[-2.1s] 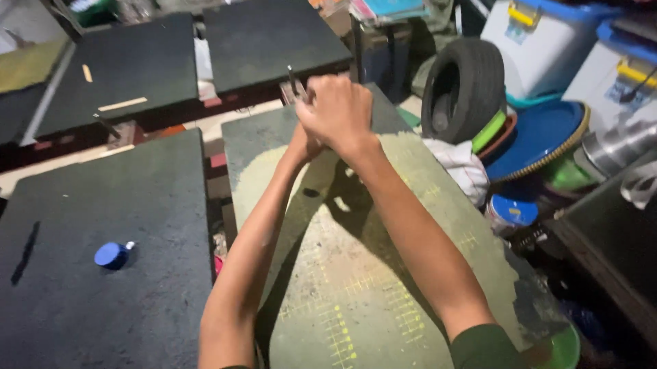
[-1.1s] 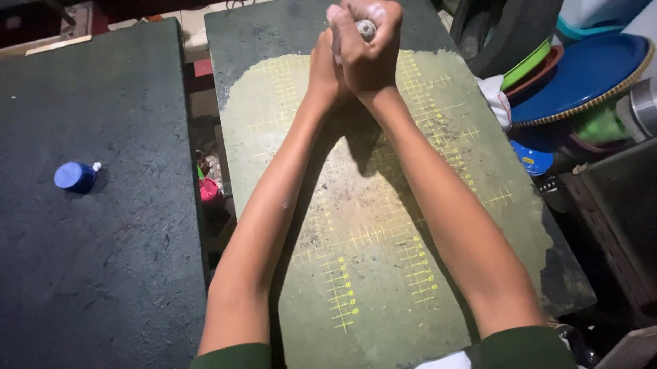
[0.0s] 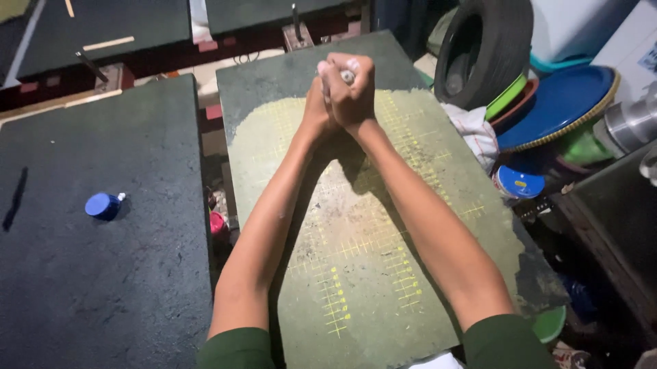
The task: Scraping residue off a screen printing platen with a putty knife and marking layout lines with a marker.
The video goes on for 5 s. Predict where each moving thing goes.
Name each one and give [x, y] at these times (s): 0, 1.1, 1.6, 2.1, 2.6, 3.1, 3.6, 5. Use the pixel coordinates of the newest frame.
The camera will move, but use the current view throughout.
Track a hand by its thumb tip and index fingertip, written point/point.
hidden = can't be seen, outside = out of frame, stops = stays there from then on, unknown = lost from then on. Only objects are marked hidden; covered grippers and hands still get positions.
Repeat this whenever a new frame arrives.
putty knife with pale handle: [346, 82] [343, 78] [348, 59] [335, 63] [328, 74] [333, 69] [333, 75] [329, 63]
left hand: [357, 98]/[350, 90] [349, 87]/[351, 80] [353, 67]/[349, 70] [341, 79]/[335, 80] [340, 76]/[335, 77] [340, 73]/[336, 81] [338, 78]/[331, 85] [346, 55]/[333, 50]
right hand: [324, 63]/[334, 94] [321, 60]/[331, 96] [324, 42]/[331, 72] [309, 48]/[323, 78] [315, 56]/[320, 83] [305, 55]/[321, 85] [310, 59]/[314, 88] [306, 49]/[318, 77]

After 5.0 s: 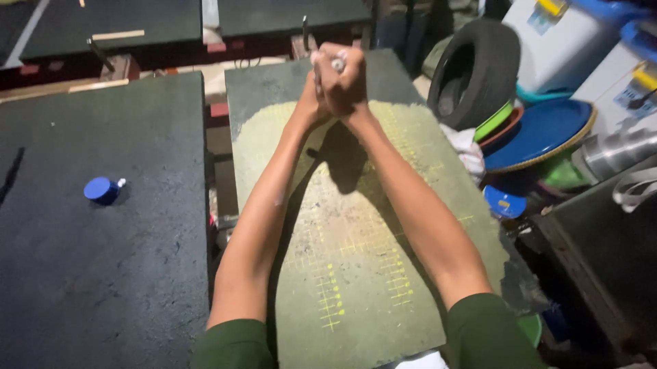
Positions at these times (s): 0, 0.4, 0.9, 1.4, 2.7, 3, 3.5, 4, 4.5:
putty knife with pale handle: [337, 70] [339, 77] [342, 86] [345, 94] [456, 16] [468, 13] [458, 16] [459, 19] [452, 28]
left hand: [354, 64]/[341, 58] [314, 154]/[304, 149] unknown
right hand: [317, 54]/[326, 81] [323, 95]/[327, 118] unknown

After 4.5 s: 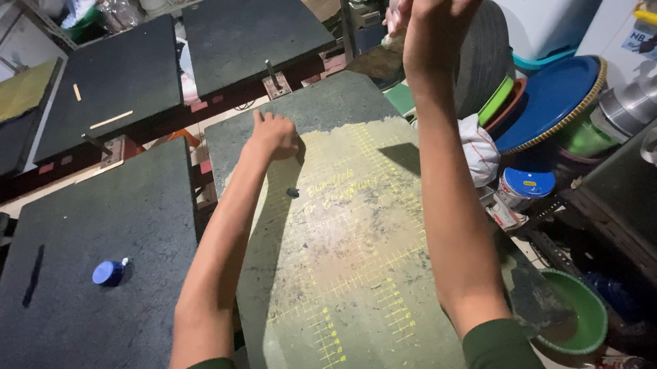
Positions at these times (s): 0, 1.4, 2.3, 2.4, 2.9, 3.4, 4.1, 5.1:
putty knife with pale handle: [388, 43] [382, 52] [374, 56] stops
left hand: [296, 149]/[283, 145] [286, 139]/[284, 142] [293, 129]/[286, 134] [292, 131]/[287, 133] [295, 131]/[292, 131] [289, 153]/[290, 151] [291, 146]/[289, 139] [305, 135]/[299, 131]
right hand: outside outside/[387, 23] [386, 1]/[378, 32] outside/[381, 32] [389, 1]/[383, 29] [386, 6]/[381, 31] [386, 4]/[382, 36] [393, 1]/[382, 37]

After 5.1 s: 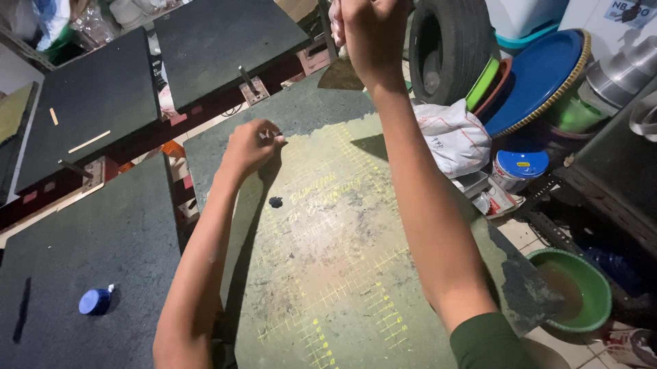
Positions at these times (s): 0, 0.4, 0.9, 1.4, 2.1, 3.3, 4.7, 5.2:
putty knife with pale handle: [344, 55] [344, 57] [345, 57] [344, 57] [340, 61] [342, 61] [316, 58] [289, 118]
left hand: [284, 140]/[279, 135] [273, 137]/[271, 145] [280, 142]/[273, 145] [278, 136]/[275, 142] [279, 141]/[283, 138] [278, 131]/[277, 134] [268, 209]/[272, 204] [267, 207]/[272, 192]
right hand: outside/[344, 33] outside/[343, 32] [346, 1]/[345, 30] outside/[348, 30] outside/[342, 19] outside/[346, 31] [308, 17]/[307, 33] [259, 88]/[277, 111]

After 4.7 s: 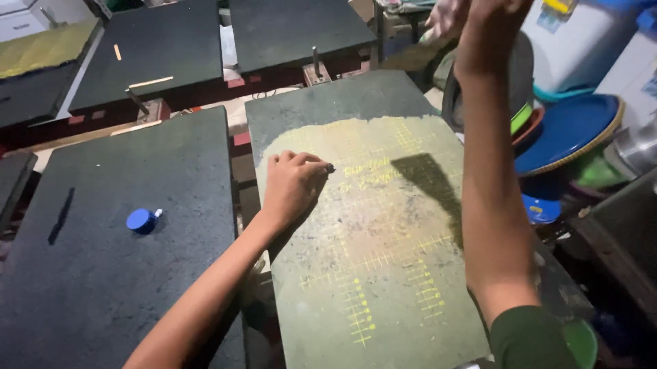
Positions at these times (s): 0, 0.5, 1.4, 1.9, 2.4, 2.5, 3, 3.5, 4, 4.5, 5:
putty knife with pale handle: [427, 39] [374, 91] [373, 105] [374, 109] [392, 94] [383, 94] [388, 97] [380, 104] [383, 108] [381, 108] [393, 109]
right hand: [436, 1]/[427, 15] [357, 58]/[367, 81] [350, 90]/[364, 99] [359, 97]/[361, 104] [377, 92]/[390, 101] [373, 95]/[389, 101] [381, 88]/[387, 107] [375, 93]/[387, 109] [380, 97]/[388, 114] [375, 99]/[380, 119] [388, 93]/[384, 108]

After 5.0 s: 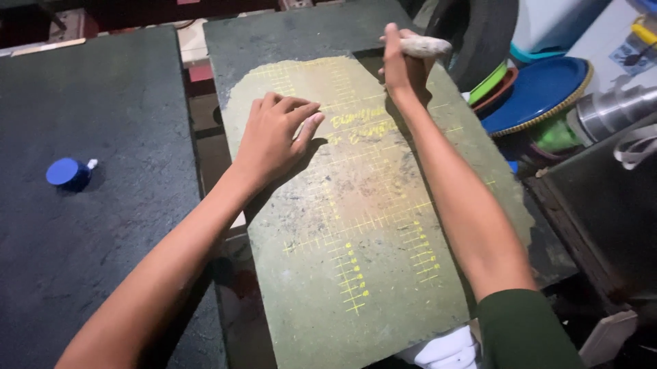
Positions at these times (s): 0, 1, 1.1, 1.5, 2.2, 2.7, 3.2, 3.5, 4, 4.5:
putty knife with pale handle: [395, 50] [402, 54] [404, 53] [397, 52] [397, 53] [389, 55] [388, 57] [383, 57] [381, 57] [372, 59]
left hand: [321, 120]/[320, 109] [319, 120]/[319, 110] [320, 120]/[320, 110] [320, 120]/[319, 109] [319, 120]/[319, 110] [322, 122]/[320, 108] [321, 121]/[312, 94] [320, 121]/[310, 97] [319, 121]/[309, 100] [321, 121]/[309, 103]
right hand: [392, 29]/[384, 48] [402, 37]/[398, 56] [405, 35]/[401, 54] [398, 41]/[396, 59] [397, 40]/[394, 58] [389, 42]/[393, 62] [387, 42]/[392, 64] [383, 44]/[388, 64] [381, 42]/[381, 63] [369, 41]/[379, 65]

